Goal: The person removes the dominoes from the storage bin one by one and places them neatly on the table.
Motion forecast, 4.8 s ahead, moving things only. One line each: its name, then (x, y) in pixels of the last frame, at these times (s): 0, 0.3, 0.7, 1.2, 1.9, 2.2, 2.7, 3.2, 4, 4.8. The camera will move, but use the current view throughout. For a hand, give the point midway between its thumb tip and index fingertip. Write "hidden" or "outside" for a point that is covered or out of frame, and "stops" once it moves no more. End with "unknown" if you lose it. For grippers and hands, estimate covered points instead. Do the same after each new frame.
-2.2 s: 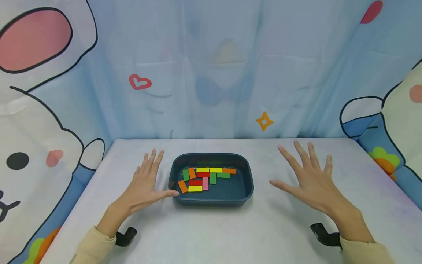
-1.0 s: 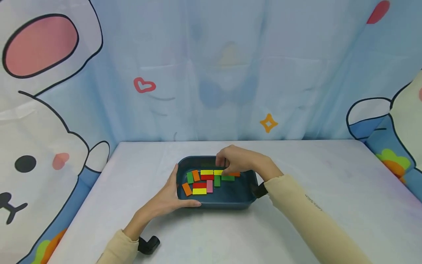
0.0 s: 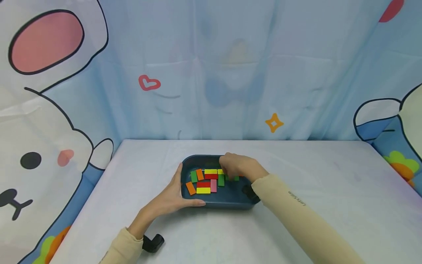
green domino: (235, 178) (236, 180) (235, 180) (230, 181) (246, 159) (266, 159) (273, 166) (272, 168) (271, 173) (272, 176)
right hand: (238, 177) (238, 177) (236, 179) (231, 178) (256, 160) (274, 158) (281, 165) (281, 167) (281, 171) (283, 175)

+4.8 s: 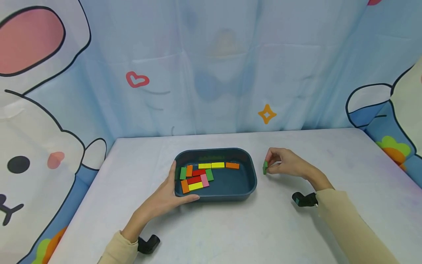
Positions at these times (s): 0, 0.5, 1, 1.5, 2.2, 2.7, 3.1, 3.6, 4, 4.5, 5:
yellow domino: (218, 165) (218, 165) (218, 165) (218, 165) (218, 165) (217, 165) (218, 168) (220, 172) (220, 172) (220, 171) (239, 148)
right hand: (276, 167) (277, 167) (277, 167) (282, 163) (230, 152) (224, 164) (223, 168) (228, 173) (228, 173) (227, 172) (249, 150)

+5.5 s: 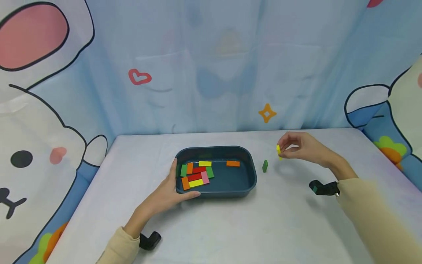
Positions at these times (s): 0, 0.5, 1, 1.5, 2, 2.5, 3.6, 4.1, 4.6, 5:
yellow domino: (279, 152) (273, 164) stops
right hand: (288, 151) (283, 163) (282, 165) (282, 165) (282, 165) (290, 155) (220, 169) (218, 169) (222, 170) (223, 171)

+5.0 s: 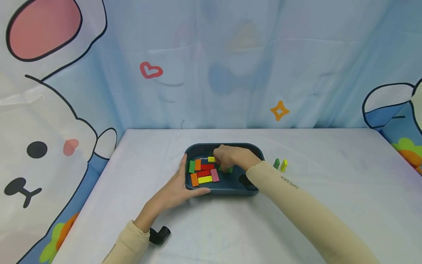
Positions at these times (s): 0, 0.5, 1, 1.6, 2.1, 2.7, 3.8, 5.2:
green domino: (226, 169) (227, 168) (243, 148) (298, 151) (292, 163) (290, 167) (291, 167) hidden
right hand: (232, 168) (231, 167) (254, 149) (307, 149) (302, 161) (300, 164) (300, 165) (227, 156)

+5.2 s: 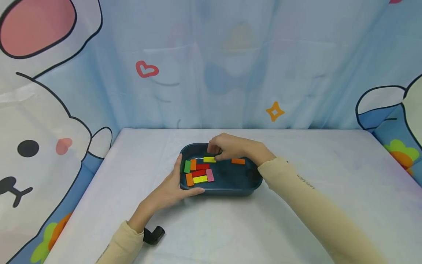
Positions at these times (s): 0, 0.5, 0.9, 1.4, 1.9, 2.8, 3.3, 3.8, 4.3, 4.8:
yellow domino: (210, 159) (208, 161) (210, 164) (212, 166) (215, 161) (301, 155) (296, 165) (293, 168) stops
right hand: (223, 156) (218, 161) (220, 165) (224, 167) (227, 163) (311, 154) (305, 164) (302, 167) stops

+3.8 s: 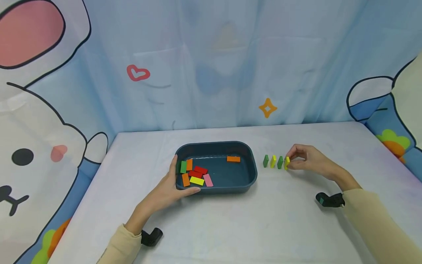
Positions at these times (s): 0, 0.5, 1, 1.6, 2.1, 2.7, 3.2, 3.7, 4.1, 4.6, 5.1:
red domino: (201, 170) (201, 170) (201, 170) (201, 170) (201, 170) (201, 170) (201, 169) (199, 168) (197, 169) (209, 155) (266, 162)
right hand: (296, 161) (296, 162) (295, 162) (308, 148) (228, 142) (207, 165) (210, 167) (209, 166) (210, 169) (221, 156) (277, 163)

